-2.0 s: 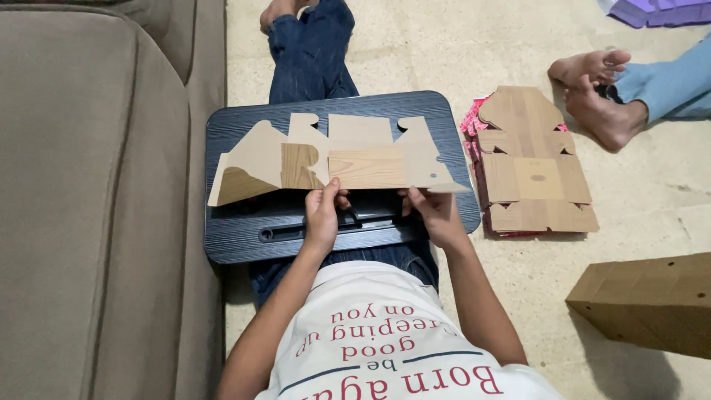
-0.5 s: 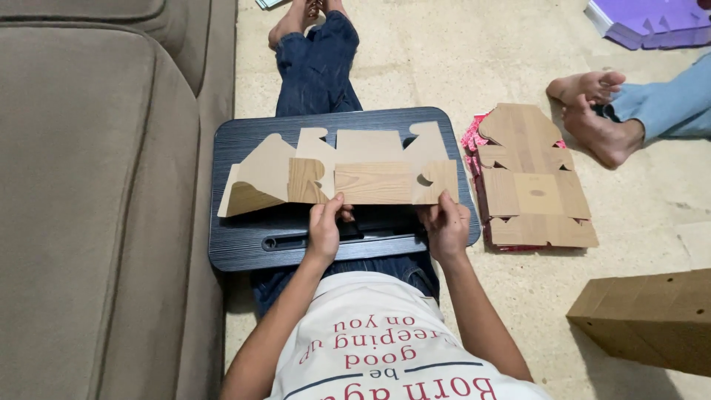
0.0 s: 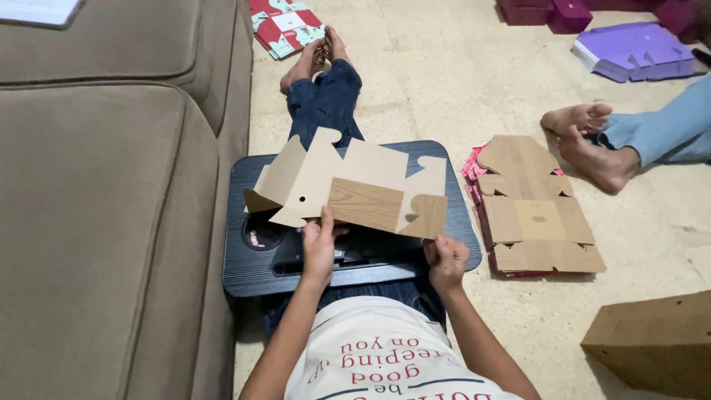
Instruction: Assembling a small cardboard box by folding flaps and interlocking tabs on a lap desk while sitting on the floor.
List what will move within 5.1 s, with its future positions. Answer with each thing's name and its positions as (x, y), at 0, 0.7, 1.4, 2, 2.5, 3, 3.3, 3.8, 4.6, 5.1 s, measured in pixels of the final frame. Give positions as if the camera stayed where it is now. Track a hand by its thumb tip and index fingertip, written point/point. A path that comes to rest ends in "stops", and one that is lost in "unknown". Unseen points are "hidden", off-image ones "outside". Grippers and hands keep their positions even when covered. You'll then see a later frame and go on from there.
wood-grain cardboard box: (350, 189) (378, 191) (410, 214) (418, 210) (411, 213) (409, 211) (410, 215) (406, 226) (388, 201) (382, 203)
left hand: (327, 203)/(338, 205) (350, 143)/(361, 152) (399, 205)/(401, 164) (314, 124)/(321, 131) (350, 224)/(352, 239) (345, 227)/(353, 243) (345, 229)/(351, 246) (331, 225)/(331, 244) (359, 241)/(365, 247) (353, 236)/(360, 256)
right hand: (439, 233)/(435, 264) (393, 278)/(398, 276) (349, 254)/(343, 237) (362, 222)/(353, 243) (368, 222)/(359, 243) (365, 221)/(360, 245) (358, 230)/(353, 251) (359, 237)/(351, 250) (365, 230)/(373, 263) (360, 230)/(363, 260)

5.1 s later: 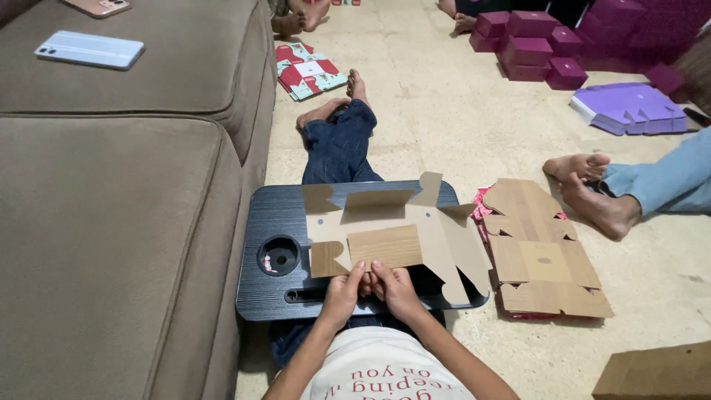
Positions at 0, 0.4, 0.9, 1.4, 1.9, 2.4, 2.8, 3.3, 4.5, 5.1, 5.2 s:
wood-grain cardboard box: (392, 233) (388, 236) (377, 236) (369, 237) (374, 233) (386, 239) (393, 243) (391, 238) stops
left hand: (363, 265)/(368, 284) (351, 257)/(354, 279) (345, 254)/(354, 276) (355, 257)/(362, 277) (368, 252)/(372, 266) (361, 265)/(371, 287) (395, 231)/(394, 232) (418, 242)/(395, 232) (412, 248)/(399, 224) stops
right hand: (370, 258)/(372, 287) (377, 256)/(374, 279) (380, 254)/(375, 278) (372, 258)/(366, 281) (381, 250)/(377, 272) (401, 286)/(396, 290) (409, 296)/(410, 291) (404, 271)/(405, 268) (402, 280)/(397, 277) (425, 277)/(420, 274) (431, 274)/(427, 273)

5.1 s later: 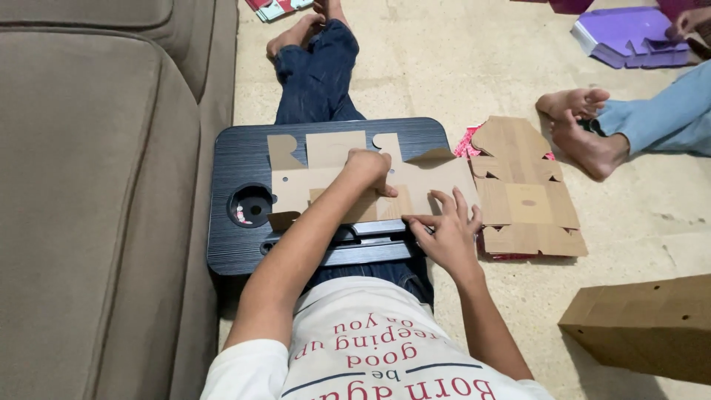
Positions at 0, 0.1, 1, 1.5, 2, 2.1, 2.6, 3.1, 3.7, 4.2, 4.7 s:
wood-grain cardboard box: (375, 183) (374, 183) (359, 179) (355, 180) (352, 181) (352, 181) (352, 183) (351, 182) (351, 184) (352, 184) (345, 187)
left hand: (396, 195)/(382, 165) (395, 194)/(381, 166) (368, 194)/(362, 180) (410, 195)/(398, 184) (408, 197)/(400, 184) (409, 196)/(399, 183) (411, 196)/(401, 181) (411, 196)/(401, 176) (410, 196)/(400, 177) (407, 200)/(396, 187) (417, 205)/(401, 180)
right hand: (410, 224)/(405, 221) (417, 221)/(412, 220) (436, 211)/(432, 205) (419, 200)/(427, 189) (404, 221)/(401, 215) (404, 223)/(400, 216) (409, 222)/(406, 216) (421, 220)/(416, 213) (457, 213)/(453, 206) (468, 197)/(466, 190) (453, 193)/(447, 186)

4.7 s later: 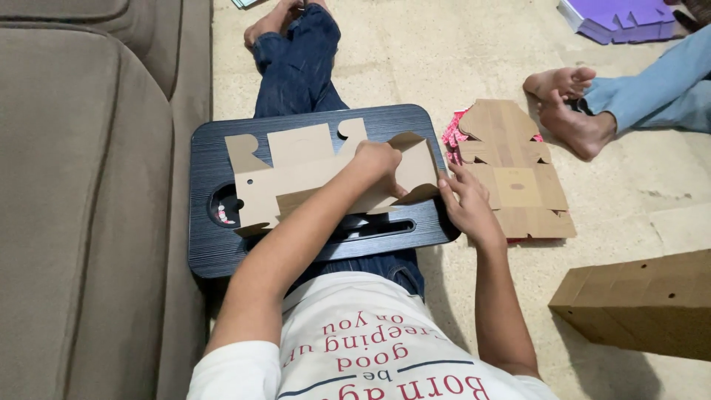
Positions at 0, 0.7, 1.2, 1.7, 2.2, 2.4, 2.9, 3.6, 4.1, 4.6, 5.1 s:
wood-grain cardboard box: (331, 180) (333, 182) (328, 173) (316, 162) (319, 162) (319, 163) (316, 163) (321, 162) (332, 170) (356, 134) (323, 190)
left hand: (406, 195)/(389, 170) (405, 195)/(428, 155) (398, 197)/(424, 154) (383, 190)/(411, 150) (383, 187)/(396, 148) (378, 190)/(407, 144) (377, 189)/(408, 146) (327, 173)/(325, 156) (329, 186)/(337, 183) (327, 149)/(324, 130) (351, 214)/(325, 181)
right hand: (441, 182)/(435, 175) (440, 177)/(443, 181) (420, 141)/(424, 145) (409, 137)/(411, 140) (411, 149)/(412, 152) (411, 154)/(412, 156) (416, 175)/(415, 177) (414, 170)/(418, 146) (481, 125)/(480, 121) (371, 272)/(363, 285) (420, 243)/(418, 242)

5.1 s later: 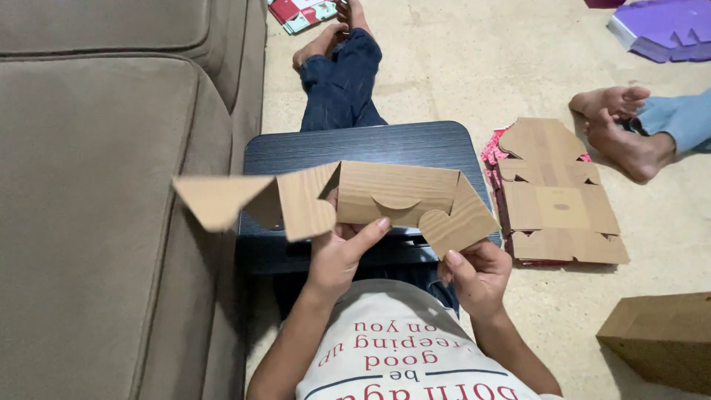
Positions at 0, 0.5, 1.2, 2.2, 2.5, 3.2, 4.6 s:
wood-grain cardboard box: (361, 198) (377, 208) (387, 215) (362, 188) (358, 198) stops
left hand: (386, 220)/(363, 189) (393, 228)/(369, 203) (407, 245)/(410, 219) (372, 197)/(368, 172) (396, 267)/(404, 232) (385, 236)/(392, 233) (390, 205)/(398, 199)
right hand: (451, 254)/(449, 253) (421, 250)/(419, 253) (413, 239)/(413, 248) (440, 217)/(453, 177) (447, 208)/(445, 189) (437, 215)/(427, 184) (411, 204)/(409, 193)

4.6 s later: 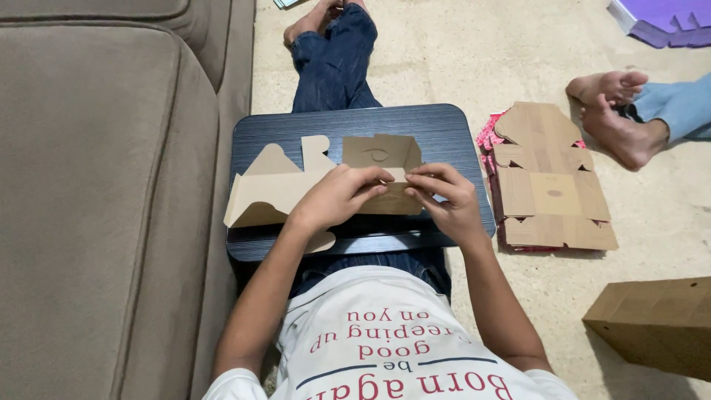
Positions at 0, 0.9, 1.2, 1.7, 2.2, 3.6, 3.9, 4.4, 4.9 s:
wood-grain cardboard box: (350, 181) (351, 185) (349, 186) (347, 186) (340, 186) (375, 168) (378, 180) (411, 178) (398, 174)
left hand: (385, 188)/(394, 181) (377, 158)/(380, 121) (378, 167)/(378, 133) (375, 161)/(364, 116) (415, 345)/(429, 331) (364, 229)/(356, 205) (343, 199)/(346, 161) (379, 200)/(383, 189) (360, 217)/(363, 204)
right hand: (407, 187)/(406, 175) (413, 187)/(410, 183) (403, 195)/(405, 180) (402, 188)/(407, 164) (292, 239)/(302, 206) (473, 130)/(463, 131) (478, 205)/(469, 207) (426, 240)/(430, 238) (428, 247)/(418, 234)

